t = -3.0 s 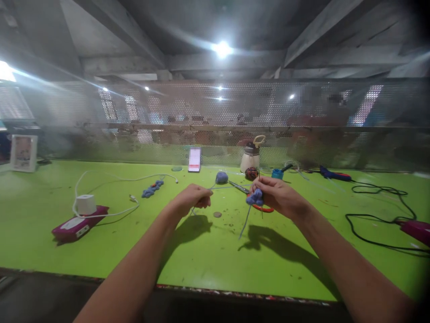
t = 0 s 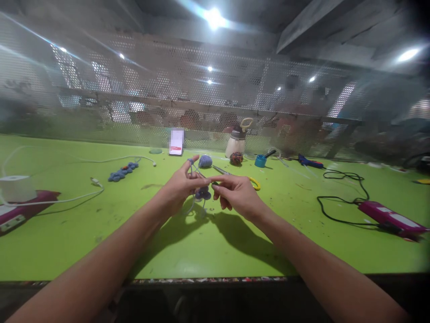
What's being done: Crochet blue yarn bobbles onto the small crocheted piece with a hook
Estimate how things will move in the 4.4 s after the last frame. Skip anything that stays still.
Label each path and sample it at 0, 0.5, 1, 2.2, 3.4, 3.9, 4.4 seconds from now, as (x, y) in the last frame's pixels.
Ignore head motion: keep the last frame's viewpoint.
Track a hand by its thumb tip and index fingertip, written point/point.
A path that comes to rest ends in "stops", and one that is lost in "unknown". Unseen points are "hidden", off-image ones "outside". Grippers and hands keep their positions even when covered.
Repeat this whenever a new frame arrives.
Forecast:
small blue crocheted piece: (204, 192) (201, 186) (203, 191) (200, 195) (204, 183) (207, 190) (206, 194)
green-handled crochet hook: (218, 186) (224, 196) (222, 191) (219, 183) (231, 187) (223, 186) (224, 188)
left hand: (213, 182)/(199, 158) (209, 189)/(199, 151) (212, 181)/(199, 156) (212, 188)/(213, 166) (205, 187)/(212, 161) (213, 182)/(208, 162) (214, 187)/(210, 156)
right hand: (211, 187)/(204, 180) (210, 189)/(205, 183) (212, 181)/(209, 176) (217, 182)/(212, 182) (221, 180)/(213, 172) (216, 184)/(209, 177) (215, 186)/(209, 180)

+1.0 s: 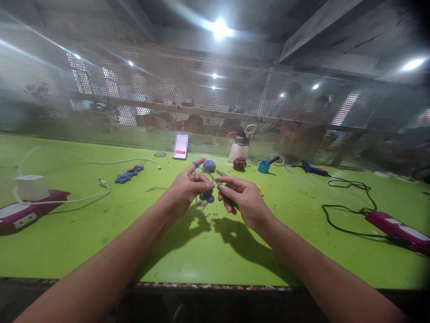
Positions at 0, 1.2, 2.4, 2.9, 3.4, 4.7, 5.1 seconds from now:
green-handled crochet hook: (227, 196) (224, 188) (236, 192) (228, 191) (229, 193) (230, 184) (228, 188)
left hand: (218, 186)/(204, 161) (217, 193)/(218, 171) (210, 192)/(217, 166) (218, 187)/(212, 167) (218, 192)/(216, 161) (205, 180)/(211, 159) (212, 191)/(220, 176)
right hand: (217, 186)/(214, 181) (222, 187)/(217, 187) (226, 185)/(218, 177) (221, 189)/(214, 182) (220, 191)/(214, 185) (227, 187)/(220, 183) (223, 188)/(218, 186)

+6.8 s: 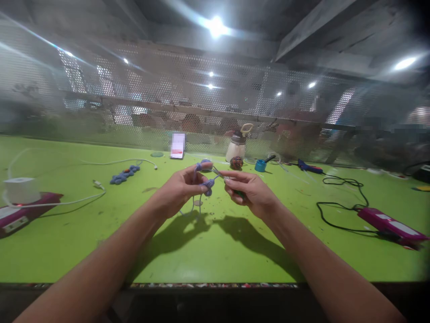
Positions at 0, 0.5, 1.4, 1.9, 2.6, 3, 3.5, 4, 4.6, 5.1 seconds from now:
small blue crocheted piece: (208, 187) (205, 192) (211, 199) (211, 198) (208, 192) (208, 196) (206, 201) (207, 205) (204, 183) (204, 187)
green-handled crochet hook: (234, 188) (231, 189) (230, 197) (229, 194) (231, 186) (233, 193) (233, 197) (224, 200) (222, 200) (223, 189)
left hand: (212, 189)/(213, 167) (212, 195)/(218, 170) (212, 200)/(222, 186) (211, 201)/(222, 181) (210, 193)/(214, 168) (211, 200)/(216, 175) (210, 201)/(217, 185) (209, 202)/(214, 187) (209, 183)/(207, 162) (208, 185)/(207, 168)
right hand: (224, 182)/(218, 173) (230, 191)/(219, 183) (231, 200)/(218, 199) (230, 196)/(219, 193) (229, 189)/(218, 183) (227, 196)/(216, 195) (227, 201)/(216, 202) (228, 201)/(212, 202) (210, 188)/(208, 182) (220, 188)/(207, 182)

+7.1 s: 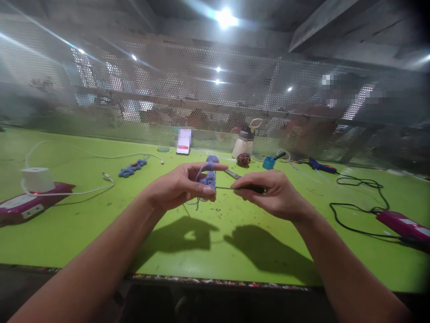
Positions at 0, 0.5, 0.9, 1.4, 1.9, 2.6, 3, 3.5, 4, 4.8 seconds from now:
green-handled crochet hook: (242, 188) (231, 183) (233, 183) (236, 191) (236, 191) (232, 199) (231, 198) (226, 190) (231, 184) (236, 183)
left hand: (214, 192)/(225, 168) (221, 189)/(226, 171) (219, 181)/(223, 168) (221, 184)/(222, 154) (221, 181)/(221, 160) (218, 178)/(226, 165) (220, 178)/(216, 164) (217, 179)/(216, 161) (214, 174)/(214, 155) (213, 180)/(217, 158)
right hand: (237, 191)/(233, 192) (228, 185)/(225, 185) (229, 184)/(219, 175) (227, 186)/(218, 176) (225, 185)/(217, 177) (219, 184)/(217, 180) (219, 183)/(218, 179) (219, 184)/(217, 183) (225, 183)/(221, 181) (228, 184)/(223, 183)

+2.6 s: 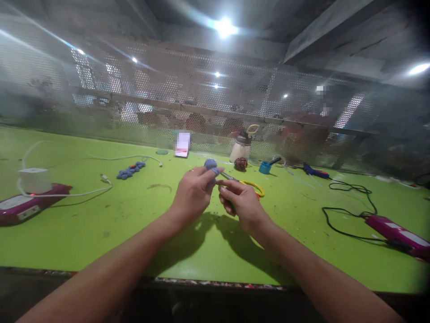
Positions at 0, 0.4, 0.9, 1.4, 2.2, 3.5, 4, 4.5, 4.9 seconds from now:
green-handled crochet hook: (230, 202) (228, 201) (223, 193) (229, 187) (233, 187) stops
left hand: (217, 181)/(224, 170) (218, 182)/(215, 167) (216, 182)/(214, 165) (213, 178)/(213, 159) (212, 183)/(215, 162) (209, 182)/(216, 163) (210, 185)/(216, 164) (209, 184)/(216, 169) (209, 184)/(216, 165)
right hand: (217, 188)/(215, 183) (217, 186)/(216, 183) (217, 187)/(216, 186) (223, 187)/(219, 184) (226, 188)/(221, 186) stops

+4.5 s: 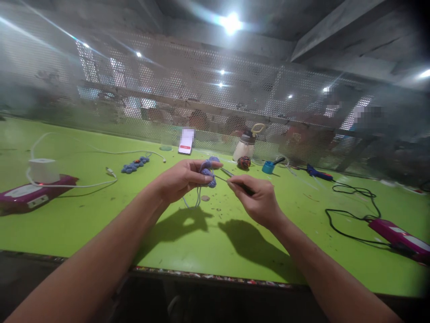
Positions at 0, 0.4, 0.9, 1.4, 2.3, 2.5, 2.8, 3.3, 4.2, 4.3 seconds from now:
small blue crocheted piece: (210, 179) (211, 179) (211, 180) (213, 178) (212, 174) (211, 173) (211, 174) (215, 189) stops
green-handled crochet hook: (239, 185) (240, 184) (233, 186) (236, 194) (237, 182) (238, 182) (234, 184) (228, 192) stops
left hand: (214, 180)/(221, 166) (214, 180)/(221, 162) (215, 182)/(223, 170) (219, 182)/(228, 166) (218, 174)/(221, 158) (217, 173)/(220, 158) (214, 174)/(216, 164) (223, 194)/(219, 164) (224, 187)/(213, 161) (224, 188)/(213, 160)
right hand: (231, 185)/(227, 186) (232, 185)/(228, 185) (229, 186)/(227, 188) (225, 184)/(226, 187) (230, 182)/(229, 185) (232, 182)/(229, 185) (228, 184)/(228, 186) (221, 188)/(215, 181) stops

